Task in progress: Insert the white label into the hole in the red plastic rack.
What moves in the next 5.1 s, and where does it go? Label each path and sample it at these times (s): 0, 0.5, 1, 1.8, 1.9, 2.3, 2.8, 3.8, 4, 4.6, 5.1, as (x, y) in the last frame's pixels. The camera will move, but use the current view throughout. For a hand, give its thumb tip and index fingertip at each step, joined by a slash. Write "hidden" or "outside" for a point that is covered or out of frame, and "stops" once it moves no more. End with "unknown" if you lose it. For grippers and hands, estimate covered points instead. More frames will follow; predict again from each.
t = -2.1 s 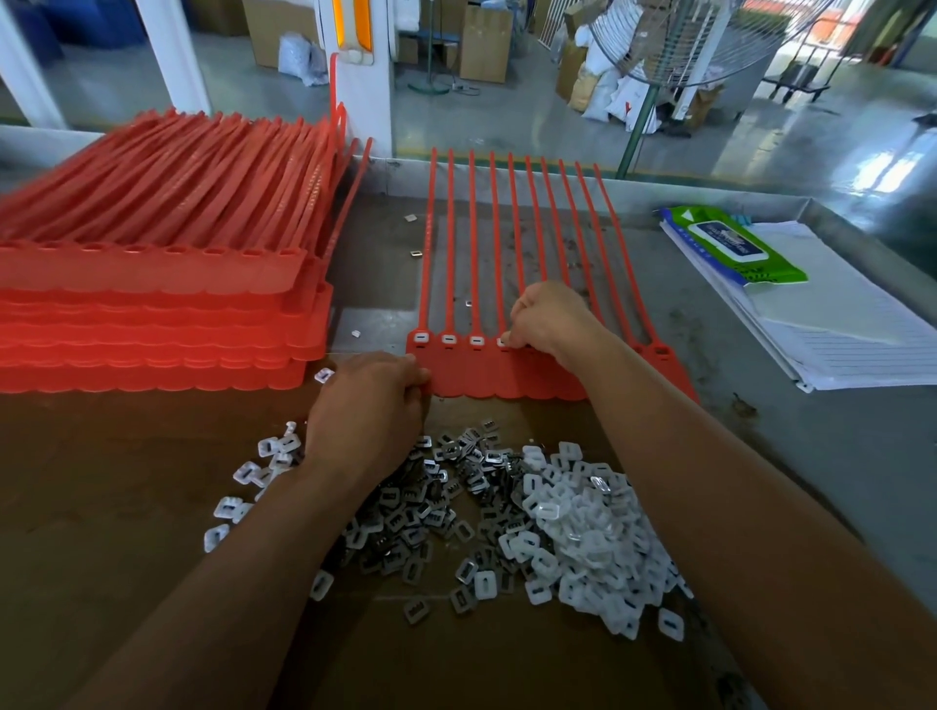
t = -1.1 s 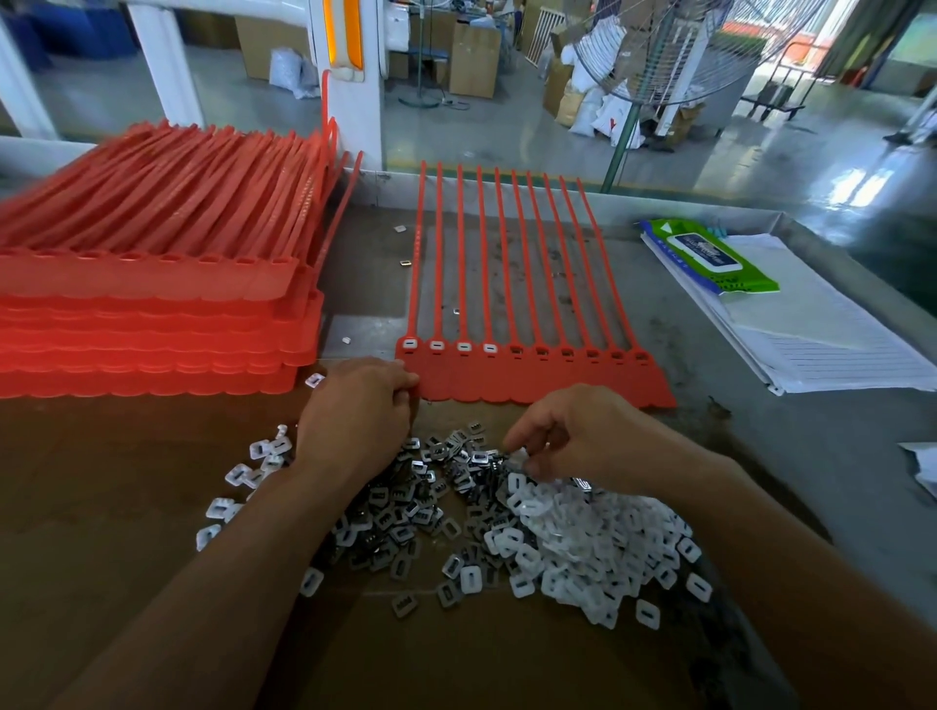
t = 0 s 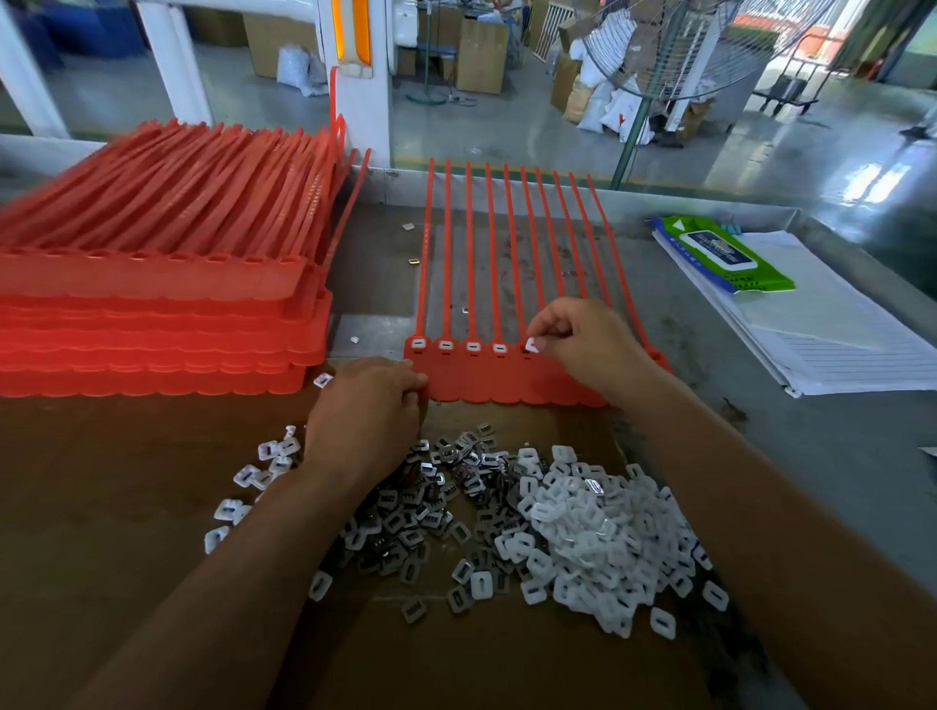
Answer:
small white label: hidden hidden hidden hidden hidden hidden (525, 453) (554, 350) stops
right hand: (529, 338)/(524, 334) (523, 345)/(518, 344) (528, 344)/(521, 332) (529, 337)/(524, 333) (528, 348)/(525, 344) (525, 452)/(507, 444) (516, 443)/(503, 444) (552, 336)/(546, 344) (549, 339)/(547, 343) (545, 353)/(550, 331) (545, 348)/(556, 332)

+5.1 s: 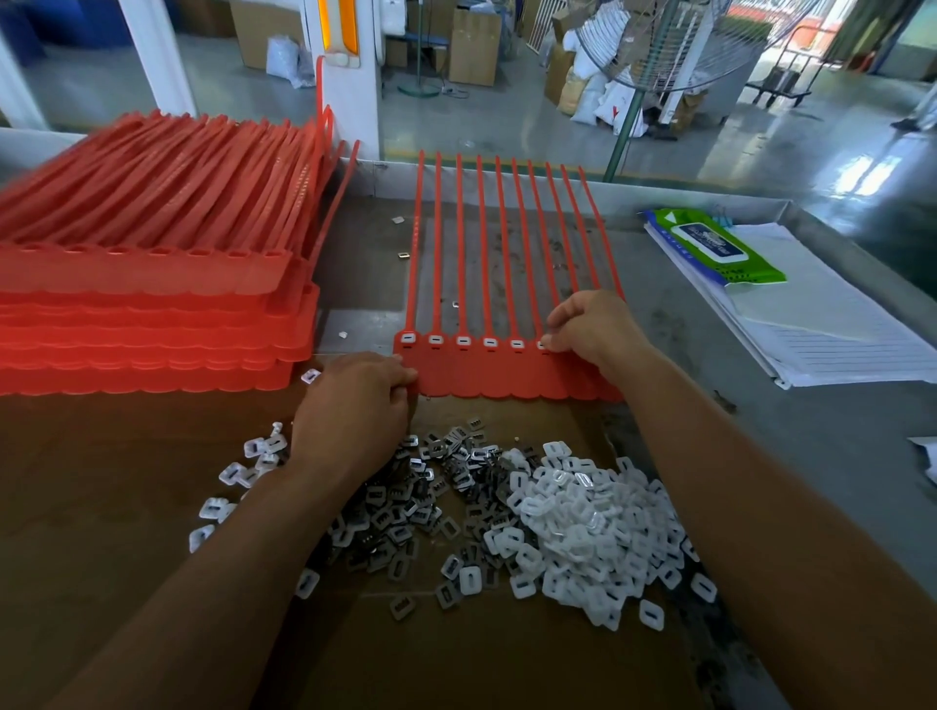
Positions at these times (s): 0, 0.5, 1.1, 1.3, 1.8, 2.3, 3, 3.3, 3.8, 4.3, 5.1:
small white label: hidden hidden (507, 460) (510, 458) (516, 446) (575, 339) (569, 345) stops
right hand: (535, 342)/(546, 325) (529, 370)/(525, 362) (502, 467)/(489, 458) (508, 464)/(496, 456) (509, 451)/(501, 445) (571, 333)/(569, 332) (561, 342)/(565, 341) (559, 345)/(563, 338) (560, 346)/(565, 329) (568, 336)/(569, 328) (504, 468)/(504, 464)

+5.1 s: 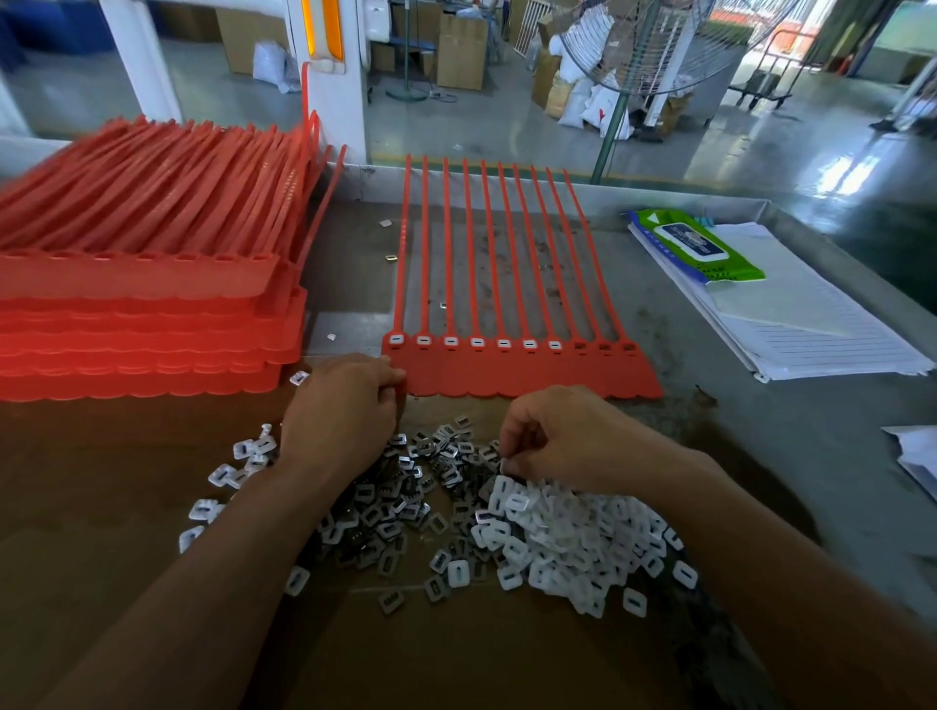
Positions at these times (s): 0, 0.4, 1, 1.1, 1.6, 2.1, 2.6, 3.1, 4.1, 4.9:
small white label: (504, 467) (536, 401) (592, 349) (596, 338) (580, 344) stops
small white label: hidden hidden hidden hidden hidden hidden hidden hidden (573, 451) (609, 343)
right hand: (493, 464)/(493, 460) (517, 406)/(516, 396) (586, 346)/(581, 337) (589, 336)/(591, 331) (574, 334)/(571, 337) (571, 342)/(575, 323) (570, 344)/(577, 323) (572, 339)/(581, 323) (559, 464)/(557, 451) (603, 341)/(595, 334)

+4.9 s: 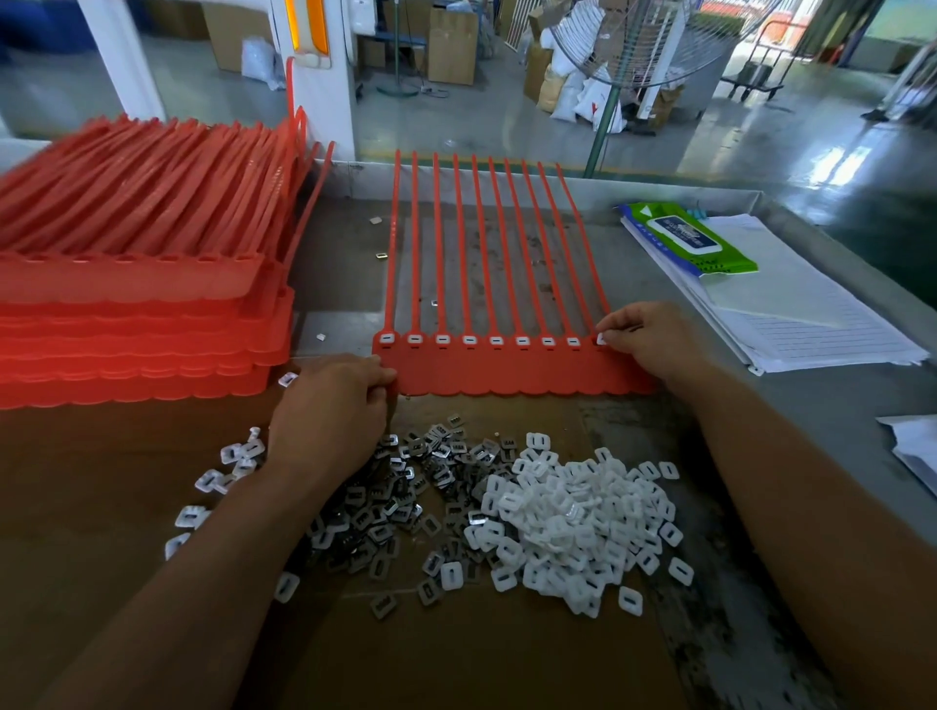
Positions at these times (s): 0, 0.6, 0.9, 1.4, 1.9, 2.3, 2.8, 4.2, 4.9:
small white label: hidden hidden hidden hidden hidden hidden (561, 402) (623, 337) (624, 341)
right hand: (595, 336)/(588, 329) (589, 336)/(585, 333) (588, 342)/(590, 318) (589, 337)/(596, 319) (587, 340)/(584, 330) (531, 440)/(527, 424) (545, 406)/(550, 401) (613, 337)/(611, 326) (619, 335)/(610, 341)

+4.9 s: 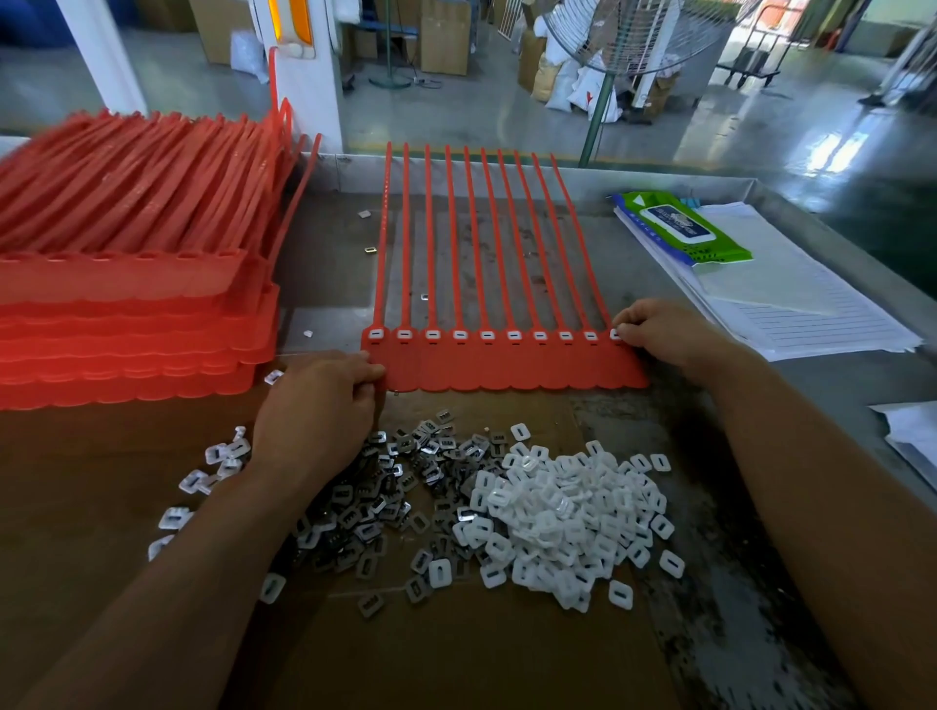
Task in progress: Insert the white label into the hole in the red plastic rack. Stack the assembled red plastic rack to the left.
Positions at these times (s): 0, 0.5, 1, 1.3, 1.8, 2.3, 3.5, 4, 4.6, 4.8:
red plastic rack: (502, 353) (502, 353) (502, 353) (502, 353) (497, 345) (487, 294) stops
red plastic rack: hidden hidden hidden hidden hidden hidden outside (412, 250) (493, 299) (495, 325)
small white label: (615, 334) (615, 336) (613, 333) (589, 283) stops
left hand: (364, 379)/(379, 359) (364, 378)/(379, 358) (364, 379)/(379, 359) (364, 379)/(382, 359) (355, 376)/(371, 333) (354, 371)/(363, 325) (348, 376)/(346, 381) (360, 322)/(348, 316) (358, 338)/(361, 277) (390, 366)/(409, 322)
right hand: (611, 327)/(602, 333) (608, 336)/(615, 318) (606, 325)/(618, 321) (624, 320)/(615, 319) (506, 378)/(486, 358) (472, 343)/(477, 312) (187, 183)/(197, 172) (561, 257)/(569, 249) (606, 326)/(614, 327) (608, 329)/(605, 327)

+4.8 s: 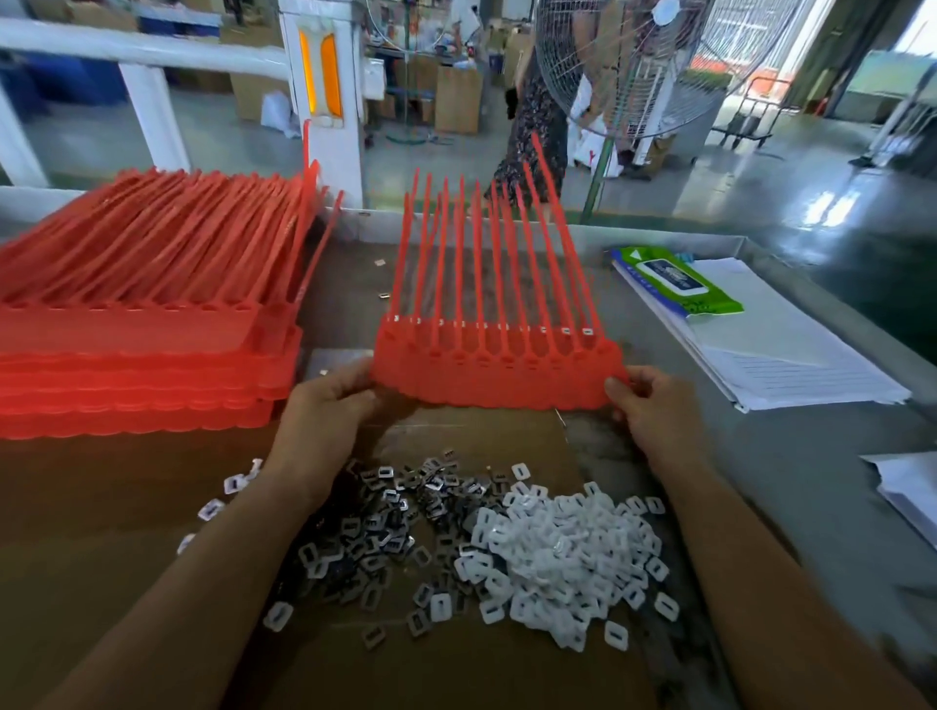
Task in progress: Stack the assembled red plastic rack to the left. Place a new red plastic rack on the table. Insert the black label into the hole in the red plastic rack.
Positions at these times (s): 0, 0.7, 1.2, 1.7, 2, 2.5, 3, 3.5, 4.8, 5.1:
red plastic rack: (496, 370) (486, 383) (498, 392) (495, 379) stops
small black label: hidden hidden hidden (450, 450) (452, 439) (401, 362) (385, 370) stops
small black label: hidden hidden hidden hidden hidden hidden hidden hidden (482, 454) (466, 434)
left hand: (397, 406)/(417, 366) (380, 411)/(391, 392) (385, 413)/(404, 390) (387, 414)/(406, 393) (388, 414)/(405, 395) (387, 421)/(402, 419) (383, 422)/(405, 408) (386, 423)/(406, 410) (383, 417)/(403, 402) (384, 416)/(404, 402)
right hand: (605, 376)/(602, 373) (599, 394)/(611, 373) (525, 412)/(513, 395) (452, 450)/(442, 440) (453, 445)/(452, 436) (408, 359)/(395, 357) (386, 365)/(385, 367) (385, 367)/(382, 358) (476, 454)/(475, 457) (459, 436)/(459, 435)

